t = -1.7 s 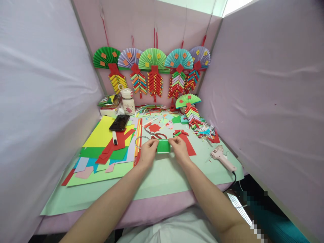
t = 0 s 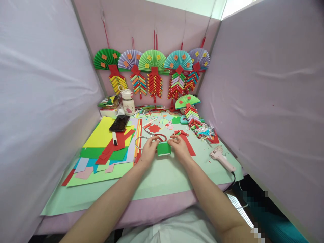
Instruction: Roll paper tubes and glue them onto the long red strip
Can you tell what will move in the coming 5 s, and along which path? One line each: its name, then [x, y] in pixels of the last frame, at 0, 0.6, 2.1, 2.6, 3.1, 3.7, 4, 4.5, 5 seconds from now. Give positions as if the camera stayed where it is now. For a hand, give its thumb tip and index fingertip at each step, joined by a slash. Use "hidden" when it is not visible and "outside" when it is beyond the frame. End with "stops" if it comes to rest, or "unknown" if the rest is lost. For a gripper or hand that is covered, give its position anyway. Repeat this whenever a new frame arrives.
left hand: [160, 142]/[160, 138] [161, 142]/[159, 139] [163, 144]/[161, 144] [161, 145]/[162, 146] [162, 146]/[166, 145] [162, 146]/[164, 146] [159, 143]/[159, 144] stops
right hand: [168, 141]/[171, 138] [169, 141]/[171, 138] [166, 143]/[166, 140] [165, 145]/[165, 144] [166, 144]/[165, 143] [171, 142]/[170, 144] [199, 129]/[197, 129] [213, 124]/[212, 120] [184, 119]/[183, 119]

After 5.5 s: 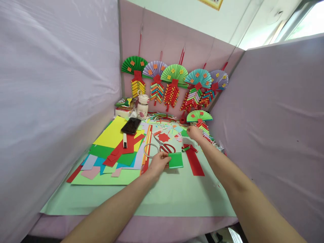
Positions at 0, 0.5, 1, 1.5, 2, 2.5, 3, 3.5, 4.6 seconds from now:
thin white stick: hidden hidden hidden hidden hidden [165, 116] [175, 122] [185, 148] hidden
right hand: [189, 131]/[188, 131] [182, 129]/[180, 127] [175, 128]/[168, 126] [172, 125]/[169, 126] [162, 125]/[162, 126] [165, 115]/[164, 117] [175, 117]/[175, 119] [186, 144]/[184, 145] [174, 156]/[174, 151]

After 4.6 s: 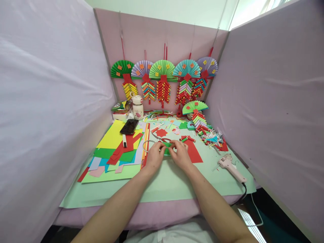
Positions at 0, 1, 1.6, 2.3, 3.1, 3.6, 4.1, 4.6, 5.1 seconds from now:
right hand: [170, 148]/[169, 144] [169, 146]/[169, 148] [169, 146]/[169, 147] [170, 146]/[171, 148] [171, 145]/[171, 147] [175, 143]/[174, 146] [176, 144]/[175, 147] [176, 144]/[179, 145] [173, 145]/[177, 144]

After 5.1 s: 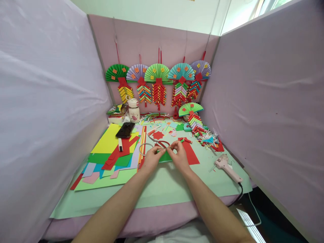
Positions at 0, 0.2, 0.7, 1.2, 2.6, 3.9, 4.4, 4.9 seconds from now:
small green paper piece: [166, 156] [165, 154] [165, 155] [165, 153] [163, 149] [162, 149] [167, 143] [166, 145]
left hand: [165, 149]/[164, 150] [163, 148]/[164, 149] [163, 148]/[164, 150] [160, 146]/[161, 148] [160, 145]/[158, 146] [160, 149]/[161, 144] [161, 147]/[157, 135] [163, 147]/[164, 144]
right hand: [169, 148]/[173, 146] [170, 146]/[173, 145] [169, 147]/[173, 144] [173, 145]/[174, 143] [168, 147]/[171, 146] [169, 153]/[165, 150] [171, 147]/[170, 143] [169, 147]/[168, 146]

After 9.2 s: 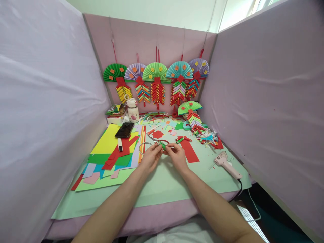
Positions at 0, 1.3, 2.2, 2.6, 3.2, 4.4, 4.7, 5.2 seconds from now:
small green paper piece: [163, 146] [161, 146] [161, 150] [162, 153] [162, 152] [162, 152] [162, 152] [160, 147]
left hand: [162, 145]/[160, 145] [164, 148]/[164, 147] [162, 148]/[162, 148] [163, 152]/[166, 150] [163, 149]/[165, 149] [162, 148]/[166, 148] [162, 149]/[165, 148] [163, 149]/[163, 146]
right hand: [166, 147]/[166, 148] [164, 152]/[160, 148] [161, 158]/[163, 141] [162, 162]/[164, 138] [161, 161]/[166, 138] [161, 161]/[164, 139] [161, 161]/[164, 139] [165, 152]/[161, 147]

